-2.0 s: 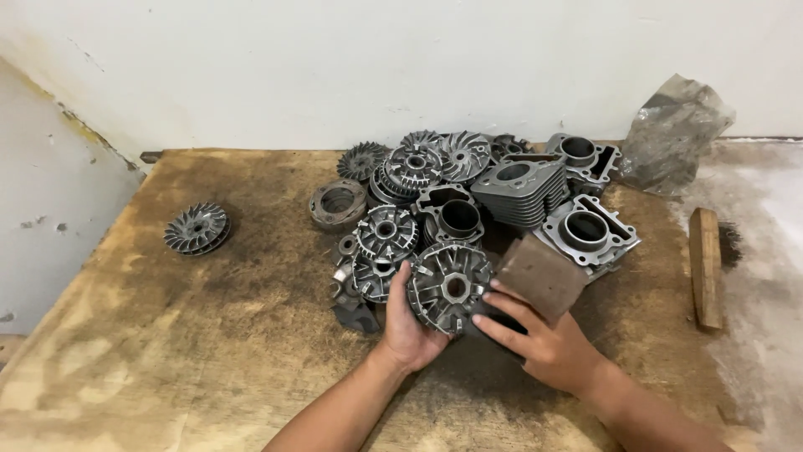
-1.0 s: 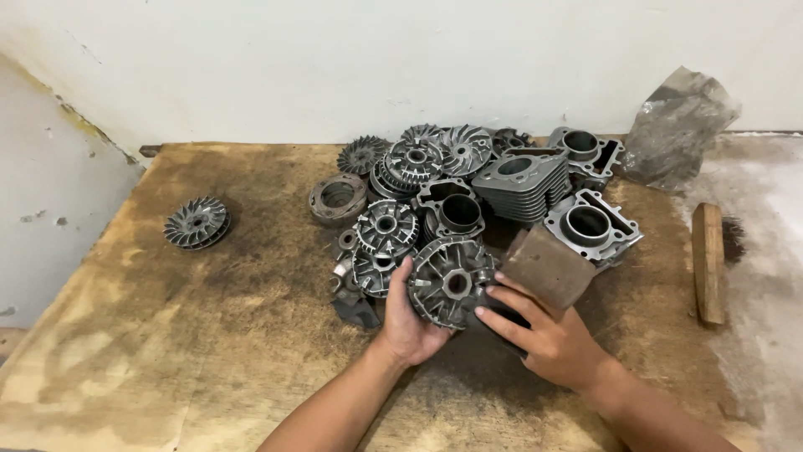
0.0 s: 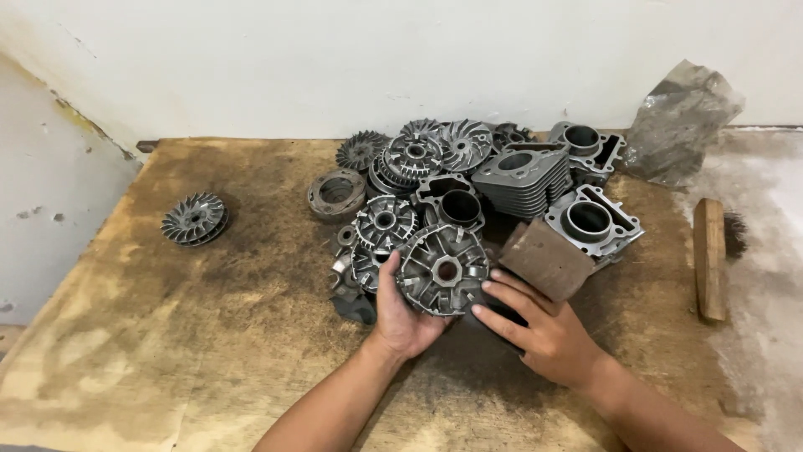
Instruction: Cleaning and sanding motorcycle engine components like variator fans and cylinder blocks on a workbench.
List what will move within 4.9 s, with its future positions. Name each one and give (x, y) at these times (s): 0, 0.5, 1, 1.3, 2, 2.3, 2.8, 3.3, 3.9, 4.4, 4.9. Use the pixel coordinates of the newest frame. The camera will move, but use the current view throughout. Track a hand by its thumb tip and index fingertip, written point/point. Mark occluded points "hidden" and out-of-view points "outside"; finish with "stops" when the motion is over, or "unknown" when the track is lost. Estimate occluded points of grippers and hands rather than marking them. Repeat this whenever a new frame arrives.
brown-backed sandpaper sheet: (541, 269) (542, 272) (539, 268) (538, 272) (534, 273) (536, 277) (526, 281) (527, 283) (528, 277) (534, 275) (531, 264)
right hand: (507, 325)/(474, 308) (502, 322)/(475, 313) (505, 321)/(474, 312) (495, 329)/(473, 316) (508, 330)/(471, 313) (508, 333)/(472, 315) (497, 339)/(459, 332) (513, 335)/(466, 319) (503, 336)/(468, 322) (518, 322)/(473, 307) (503, 337)/(471, 315)

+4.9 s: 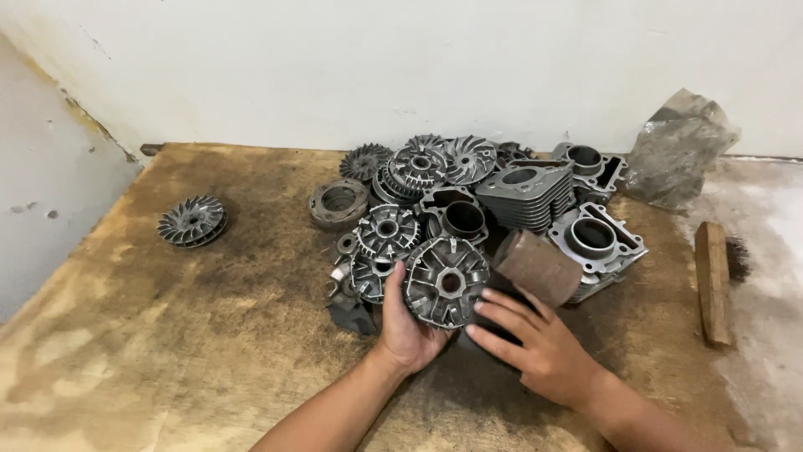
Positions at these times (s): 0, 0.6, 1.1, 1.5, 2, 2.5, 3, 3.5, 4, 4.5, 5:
brown-backed sandpaper sheet: (532, 276) (540, 281) (526, 289) (536, 283) (555, 276) (538, 272) (522, 286) (541, 274) (526, 282) (542, 275) (549, 271)
right hand: (502, 351)/(470, 326) (511, 339)/(476, 320) (501, 356)/(468, 336) (507, 348)/(475, 326) (517, 332)/(487, 307) (511, 335)/(476, 312) (500, 346)/(463, 323) (512, 339)/(472, 313) (501, 348)/(466, 329) (509, 332)/(476, 310) (513, 331)/(478, 310)

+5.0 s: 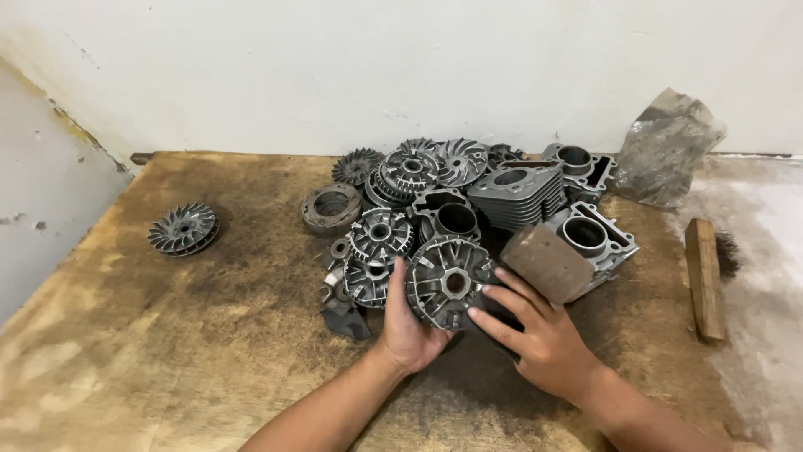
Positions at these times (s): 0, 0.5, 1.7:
brown-backed sandpaper sheet: (542, 271) (526, 281) (508, 283)
right hand: (508, 333)/(473, 313) (503, 344)/(465, 319) (491, 351)/(464, 326)

